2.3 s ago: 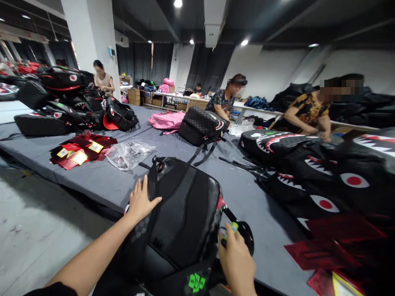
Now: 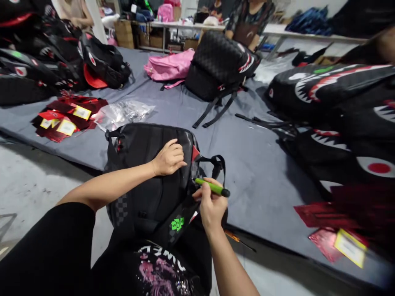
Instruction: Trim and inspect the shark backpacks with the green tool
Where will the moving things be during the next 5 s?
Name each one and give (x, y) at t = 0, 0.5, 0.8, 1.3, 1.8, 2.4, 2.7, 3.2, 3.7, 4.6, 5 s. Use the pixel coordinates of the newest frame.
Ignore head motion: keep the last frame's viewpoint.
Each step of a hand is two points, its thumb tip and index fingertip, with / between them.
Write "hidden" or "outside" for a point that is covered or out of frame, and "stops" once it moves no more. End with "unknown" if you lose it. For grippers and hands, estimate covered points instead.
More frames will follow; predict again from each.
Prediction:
black checkered shark backpack: (153, 181) (152, 173) (151, 172) (151, 170) (152, 172) (151, 174) (150, 174) (151, 176) (149, 182) (164, 221) (168, 208)
green pen-shaped tool: (212, 187) (207, 185) (205, 184) (203, 181) (204, 181) (203, 179) (201, 180) (201, 180) (156, 228) (184, 208) (179, 193)
left hand: (187, 165)/(181, 163) (183, 177)/(180, 173) (183, 176)/(179, 172) (183, 176)/(180, 172) (183, 176)/(179, 172) (183, 176)/(179, 173) (184, 176)/(179, 172) (185, 174)/(180, 170) (181, 166)/(166, 156) (170, 184)/(171, 181) (170, 163)/(183, 133)
right hand: (204, 181)/(204, 179) (197, 176)/(196, 179) (194, 175)/(193, 179) (194, 174)/(192, 177) (194, 173)/(192, 177) (193, 173)/(190, 177) (193, 173)/(192, 177) (191, 174)/(191, 176) (154, 222)/(148, 214) (181, 202)/(175, 197) (171, 188)/(167, 178)

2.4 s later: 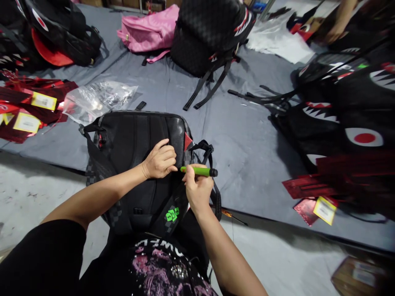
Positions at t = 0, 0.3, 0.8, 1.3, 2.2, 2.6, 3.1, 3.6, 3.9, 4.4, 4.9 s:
black checkered shark backpack: (141, 171) (139, 172) (140, 174) (138, 186) (160, 229) (164, 205) (169, 217) (167, 208) (168, 199) (165, 195) (163, 191)
green pen-shaped tool: (199, 171) (197, 172) (197, 172) (151, 235) (182, 217) (174, 196) (187, 195) (187, 179) (185, 175) stops
left hand: (177, 170)/(172, 165) (177, 170)/(172, 165) (179, 169)/(173, 163) (173, 163)/(155, 151) (163, 186)/(163, 181) (161, 157)/(173, 119) (157, 171)/(177, 128) (160, 165)/(179, 126) (164, 158)/(176, 125) (164, 156)/(177, 124) (166, 154)/(188, 124)
right hand: (187, 165)/(185, 170) (187, 166)/(186, 169) (185, 167)/(185, 168) (148, 228)/(140, 222) (177, 206)/(170, 210) (164, 190)/(159, 182) (175, 191)/(179, 177) (179, 179)/(175, 171) (179, 175)/(174, 169) (178, 173)/(168, 167) (181, 173)/(171, 167)

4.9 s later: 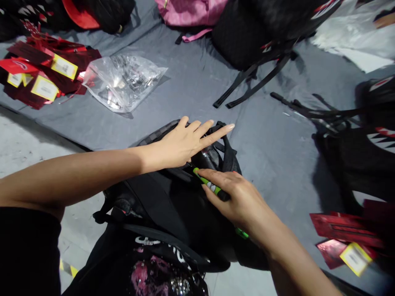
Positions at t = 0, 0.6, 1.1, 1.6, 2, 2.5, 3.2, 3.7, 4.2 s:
black checkered shark backpack: (179, 197) (176, 194) (176, 193) (175, 191) (176, 190) (177, 192) (180, 208) (186, 211) (181, 206)
green pen-shaped tool: (210, 183) (209, 181) (209, 181) (208, 179) (209, 180) (205, 177) (189, 183) (194, 182) (185, 174)
left hand: (190, 155)/(231, 127) (192, 154)/(232, 126) (195, 151)/(228, 125) (195, 151)/(226, 125) (194, 150)/(226, 125) (195, 150)/(224, 125) (158, 162)/(197, 121) (155, 151)/(193, 124) (157, 147)/(186, 114)
right hand: (206, 183)/(194, 172) (205, 181)/(194, 172) (202, 178)/(192, 170) (203, 177)/(190, 172) (204, 179)/(192, 171) (203, 178)/(193, 169) (187, 182)/(180, 171) (189, 181)/(182, 170) (177, 172)/(173, 162)

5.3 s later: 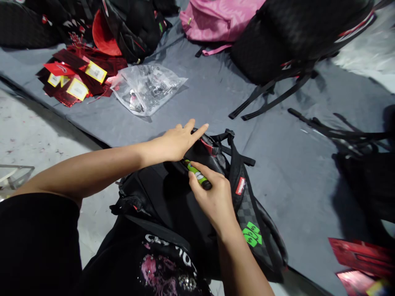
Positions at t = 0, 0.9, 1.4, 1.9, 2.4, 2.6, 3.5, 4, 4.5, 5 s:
black checkered shark backpack: (188, 201) (180, 197) hidden hidden hidden hidden hidden hidden (218, 245) hidden
green pen-shaped tool: (197, 174) (198, 174) (203, 176) (202, 178) (208, 186) (213, 189) (284, 199) (202, 168) (179, 155) (251, 217)
clear plastic bag of small packets: (147, 88) (147, 88) (148, 88) (161, 104) stops
small black and pink packet: hidden hidden hidden hidden hidden (155, 123) (243, 170) hidden hidden hidden
left hand: (179, 150)/(207, 125) (180, 149)/(206, 126) (137, 110)/(140, 107) (170, 134)/(170, 127) (160, 121)/(157, 119) (158, 114)/(154, 117) (193, 185)/(210, 175) (167, 162)/(163, 133) (163, 162)/(161, 141) (170, 162)/(167, 143)
right hand: (191, 173)/(187, 163) (192, 172)/(190, 164) (195, 174)/(193, 167) (197, 175)/(192, 167) (205, 185)/(200, 170) (207, 189)/(203, 173) (256, 181)/(244, 177) (204, 171)/(195, 169) (181, 159)/(174, 155) (233, 193)/(223, 188)

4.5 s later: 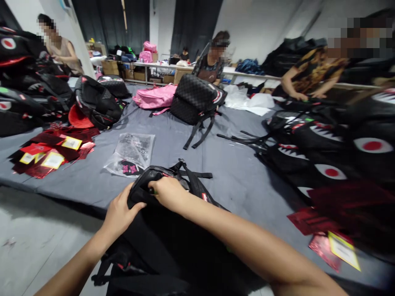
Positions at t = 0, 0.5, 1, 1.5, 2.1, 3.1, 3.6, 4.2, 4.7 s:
black checkered shark backpack: (170, 230) (175, 234) (309, 255) (342, 136) (256, 137) (251, 123) stops
black checkered shark backpack: (373, 132) (373, 132) (373, 132) (373, 132) (373, 132) outside (272, 210) (181, 219) (183, 225)
green pen-shaped tool: (152, 189) (208, 217) (330, 280) (304, 247) (292, 232) hidden outside (234, 222) (256, 238)
left hand: (141, 200)/(136, 183) (147, 198)/(142, 183) (270, 192)/(309, 159) (282, 173)/(311, 161) (240, 155)/(256, 151) (220, 207)/(210, 186) unknown
right hand: (154, 192)/(149, 191) (196, 205)/(190, 205) (297, 276)/(276, 258) unknown

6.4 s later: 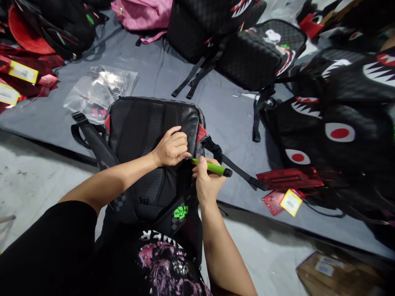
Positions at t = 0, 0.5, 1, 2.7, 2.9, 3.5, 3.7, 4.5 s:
black checkered shark backpack: (153, 160) (152, 159) (151, 161) (142, 173) (155, 206) (164, 213) (165, 212) (170, 204)
green pen-shaped tool: (211, 167) (210, 164) (212, 166) hidden (237, 205) (185, 182) (183, 189) (184, 180)
left hand: (191, 155)/(183, 153) (191, 156)/(183, 153) (191, 155)/(182, 153) (195, 138)/(165, 133) (207, 169)/(180, 161) (141, 176)/(133, 173) (160, 161)/(165, 145) (166, 161)/(181, 130)

